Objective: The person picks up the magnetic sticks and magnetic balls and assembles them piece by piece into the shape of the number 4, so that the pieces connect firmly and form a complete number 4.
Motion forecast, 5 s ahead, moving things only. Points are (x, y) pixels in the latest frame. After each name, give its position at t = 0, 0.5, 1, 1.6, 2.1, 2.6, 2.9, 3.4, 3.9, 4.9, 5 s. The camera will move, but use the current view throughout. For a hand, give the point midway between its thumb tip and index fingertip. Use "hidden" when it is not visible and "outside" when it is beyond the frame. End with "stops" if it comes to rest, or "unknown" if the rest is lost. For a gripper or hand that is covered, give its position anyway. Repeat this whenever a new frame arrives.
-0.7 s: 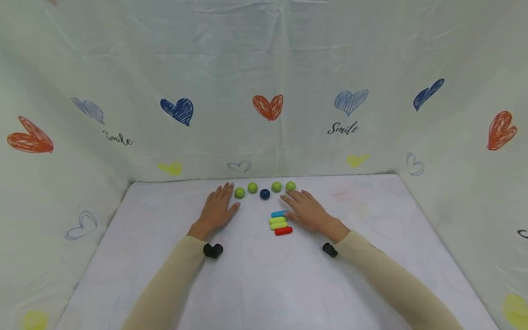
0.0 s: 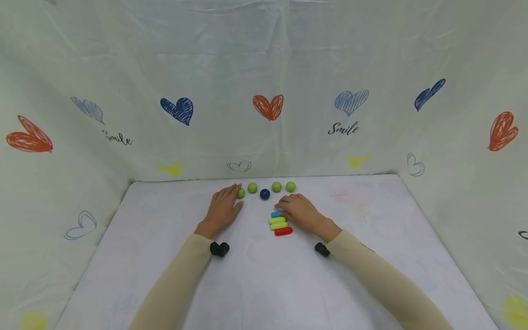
green magnetic ball: (241, 193) (242, 195) (241, 201) (246, 209) (248, 213) (249, 214) (249, 214) (247, 215) (245, 214) stops
green magnetic ball: (290, 187) (290, 187) (290, 187) (290, 187) (290, 187) (290, 187) (290, 187) (290, 187) (290, 187) (286, 196) (284, 197)
light blue magnetic stick: (277, 214) (277, 213) (275, 210) (265, 210) (262, 212) (260, 214) (260, 214) (259, 214) stops
left hand: (238, 194) (239, 196) (239, 202) (244, 210) (246, 213) (248, 215) (247, 215) (246, 215) (243, 215) stops
right hand: (276, 213) (277, 214) (275, 211) (265, 212) (261, 214) (260, 216) (259, 216) (260, 211) (284, 190) (284, 197) (281, 199)

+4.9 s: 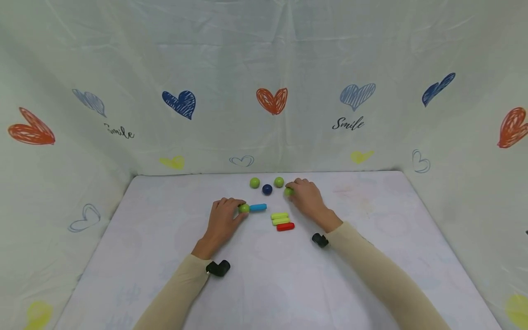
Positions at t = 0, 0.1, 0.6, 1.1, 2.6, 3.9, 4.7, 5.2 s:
green magnetic ball: (244, 209) (244, 209) (242, 208) (242, 209) (232, 210) (236, 205) stops
green magnetic ball: (289, 192) (286, 193) (276, 201) (271, 205) (247, 232) (238, 234) stops
light blue magnetic stick: (258, 208) (258, 208) (256, 207) (256, 207) (240, 221) (235, 218) stops
left hand: (243, 209) (242, 209) (241, 209) (241, 210) (230, 211) (234, 237) stops
right hand: (287, 193) (283, 195) (272, 204) (267, 207) (244, 233) (261, 218) (274, 216) (270, 215)

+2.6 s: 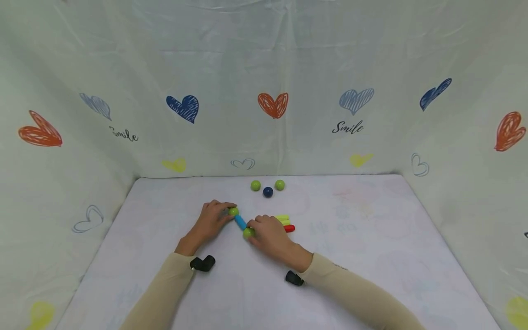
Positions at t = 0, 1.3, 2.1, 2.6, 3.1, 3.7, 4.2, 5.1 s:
green magnetic ball: (248, 234) (239, 236) (237, 234) stops
yellow magnetic stick: hidden hidden (277, 218) (274, 215) (256, 227) (249, 233) stops
left hand: (231, 213) (235, 239) (234, 237) (234, 237) stops
right hand: (245, 235) (262, 220) (274, 218) (270, 217) (253, 229) (245, 235) (244, 231) (274, 186)

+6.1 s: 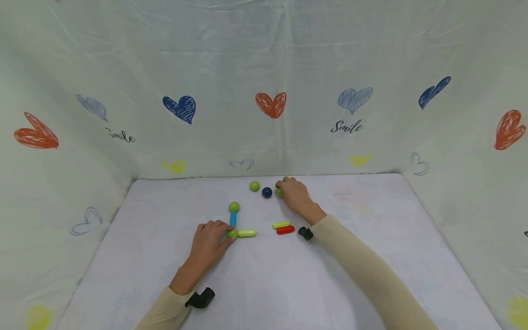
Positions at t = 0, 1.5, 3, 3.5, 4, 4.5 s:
green magnetic ball: (278, 192) (259, 231) stops
yellow magnetic stick: (281, 225) hidden (277, 225) (275, 223) (267, 213) (263, 215)
right hand: (275, 192) (255, 234) (274, 224) (272, 224) (262, 214) (259, 212)

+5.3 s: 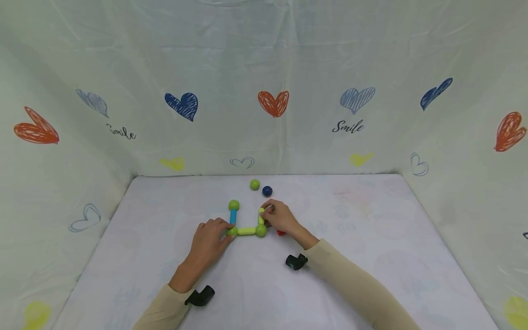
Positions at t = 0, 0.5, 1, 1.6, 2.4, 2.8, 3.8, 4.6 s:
dark blue magnetic ball: (267, 191) (267, 191) (267, 191) (266, 190) (263, 202) stops
left hand: (230, 235) (256, 233) stops
right hand: (258, 214) (260, 213) (267, 193) (262, 191) (259, 202) (258, 203) (273, 204) (276, 237)

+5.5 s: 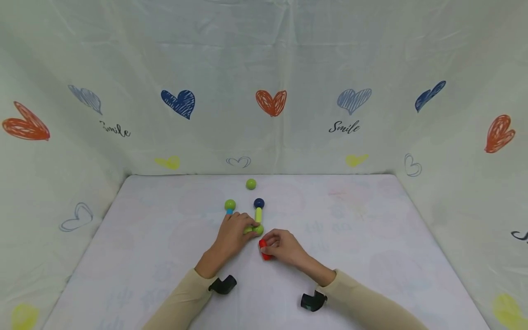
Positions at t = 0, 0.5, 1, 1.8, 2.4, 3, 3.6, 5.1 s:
green magnetic ball: (251, 184) (251, 184) (251, 184) (251, 184) (251, 184) (251, 184) (250, 183) (273, 218)
right hand: (260, 249) (256, 247) (257, 243) (255, 243) (264, 212) (254, 187) (247, 181) (268, 218)

